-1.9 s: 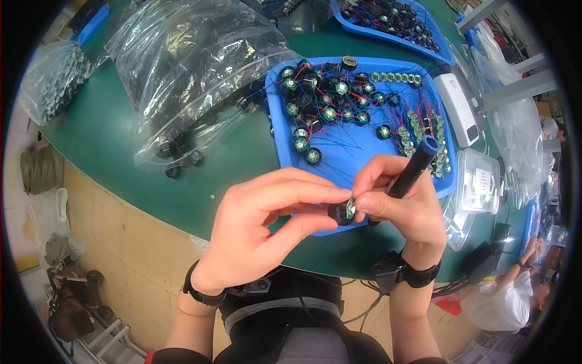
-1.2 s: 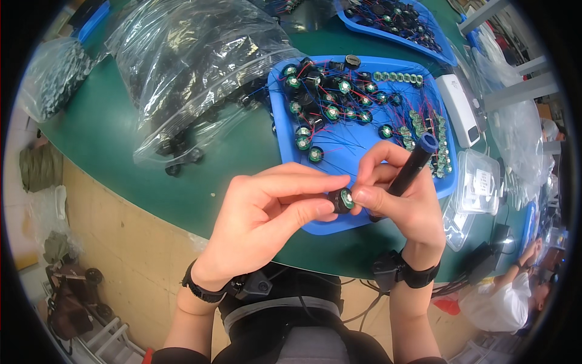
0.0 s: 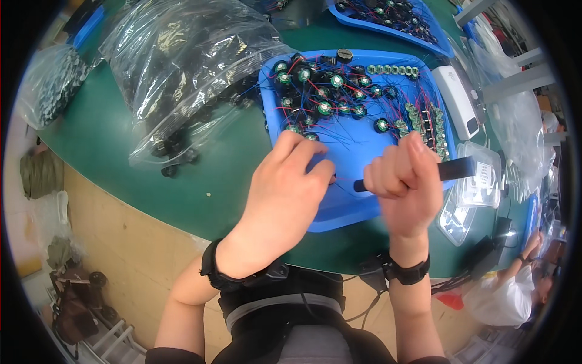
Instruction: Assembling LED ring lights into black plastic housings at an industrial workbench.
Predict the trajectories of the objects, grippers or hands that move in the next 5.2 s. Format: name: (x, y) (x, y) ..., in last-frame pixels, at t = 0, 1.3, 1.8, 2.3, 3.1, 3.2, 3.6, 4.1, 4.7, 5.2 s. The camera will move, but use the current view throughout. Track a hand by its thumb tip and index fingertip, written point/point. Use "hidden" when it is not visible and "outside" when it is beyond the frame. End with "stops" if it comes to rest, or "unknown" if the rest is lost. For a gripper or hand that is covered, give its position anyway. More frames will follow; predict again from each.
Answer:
black pressing tool with blue end: (421, 175) (469, 149) (448, 126) (424, 139) (429, 155) (394, 174) (389, 222) (405, 230) (380, 209) (347, 181)
black round housing with LED board: (330, 179) (348, 113) (323, 93) (299, 76) stops
black round housing: (168, 170) (168, 170) (166, 170) (164, 169) (281, 181) (312, 180) (329, 182) (332, 192) (313, 170) (324, 169)
strip of green LED boards: (403, 130) (403, 130) (403, 130) (428, 140) (400, 162) (373, 153) (369, 177) (362, 191) (347, 177) (343, 163)
left hand: (325, 183)/(328, 168) (333, 126)/(336, 110) (289, 105)/(281, 73) (171, 173)/(155, 170) (278, 193)/(271, 146) (305, 194)/(299, 146) (331, 204)/(312, 149) (331, 210)/(312, 151) (313, 183)/(300, 154) (304, 169)/(324, 164)
right hand: (411, 136)/(408, 184) (461, 113)/(448, 138) (429, 120)/(432, 123) (419, 150)/(429, 139) (396, 170)/(381, 131) (375, 166)/(374, 145) (347, 194)/(360, 158) (354, 207)/(353, 166) (352, 189)/(341, 152) (345, 174)/(347, 163)

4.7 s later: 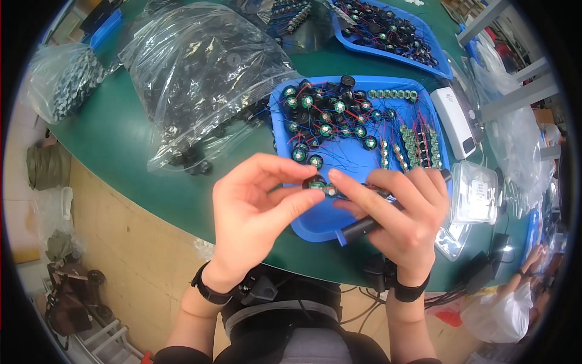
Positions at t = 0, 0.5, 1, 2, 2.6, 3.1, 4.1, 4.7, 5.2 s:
black pressing tool with blue end: (373, 221) (346, 197) (416, 202) (378, 189) (380, 180) (388, 167) (395, 180) (412, 213) (391, 235)
black round housing: (315, 185) (325, 185) (334, 199) (325, 199) (327, 199) (330, 117) hidden hidden hidden
strip of green LED boards: (344, 192) (342, 180) (373, 171) hidden hidden (375, 172) (369, 160) (357, 194) (343, 198)
black round housing: (194, 168) (194, 168) (194, 168) (194, 168) (194, 168) (194, 168) (205, 171) (326, 193) (326, 198)
left hand: (315, 197)/(305, 171) (308, 184)/(325, 180) (328, 207)/(335, 193) (325, 202)/(331, 158) (330, 206)/(333, 165) (328, 124)/(325, 110) (211, 173)/(200, 160) (325, 209)/(319, 166) (326, 211)/(319, 169)
right hand: (349, 204)/(340, 171) (344, 190)/(347, 181) (406, 174)/(393, 213) (349, 167)/(356, 203) (357, 166)/(353, 190) (380, 177)/(383, 163) (371, 177)/(371, 153) (351, 206)/(353, 178) (343, 209)/(337, 185)

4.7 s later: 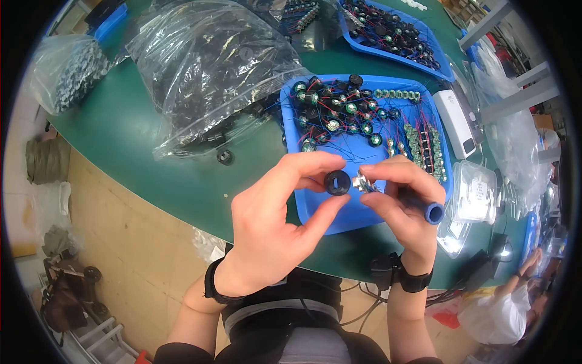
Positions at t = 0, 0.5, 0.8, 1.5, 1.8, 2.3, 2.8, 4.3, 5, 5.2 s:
black pressing tool with blue end: (418, 204) (399, 226) (378, 208) (387, 174) (435, 194) (373, 206) (443, 167) (414, 193) (364, 200) (346, 197)
strip of green LED boards: (366, 185) (352, 189) (355, 181) (378, 176) (386, 174) (386, 174) (386, 174) (374, 212) (348, 186) (343, 178)
black round housing: (337, 183) (337, 189) (324, 175) (335, 180) (342, 196) (343, 196) (344, 196) (324, 160) stops
black round housing: (225, 157) (225, 157) (225, 157) (225, 157) (225, 157) (225, 157) (225, 157) (343, 203) (323, 185) (327, 176)
left hand: (334, 200)/(330, 157) (335, 202)/(331, 160) (327, 185)/(325, 155) (337, 185)/(341, 172) (340, 205)/(346, 185) (330, 206)/(342, 161) (340, 205)/(346, 172) (344, 213)/(337, 162) (326, 191)/(326, 163) (320, 180)/(328, 167)
right hand: (359, 198)/(363, 169) (351, 201)/(347, 176) (342, 193)/(341, 164) (381, 173)/(390, 156) (430, 157)/(417, 202) (328, 186)/(330, 202) (433, 137)/(432, 171) (372, 202)/(373, 191) (347, 197)/(345, 182) (341, 189)/(342, 181)

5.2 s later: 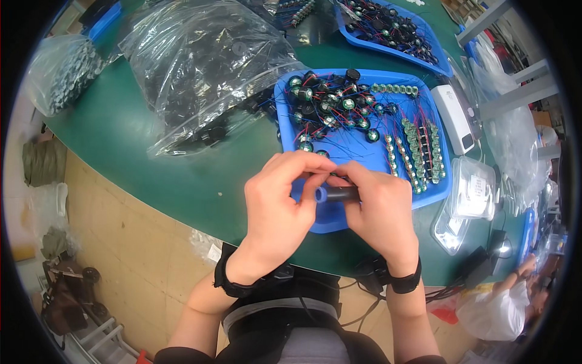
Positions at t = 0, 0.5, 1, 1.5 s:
black pressing tool with blue end: (345, 194) (357, 200) (360, 186) (346, 207)
strip of green LED boards: (341, 175) (354, 171) (360, 170) (348, 172)
black round housing: (326, 173) (330, 160) (338, 159) (335, 162)
left hand: (318, 177)/(326, 164) (327, 169)/(327, 147) stops
right hand: (340, 186)/(340, 178) (340, 172)/(351, 166) (350, 174)/(358, 166) (339, 179)/(354, 189)

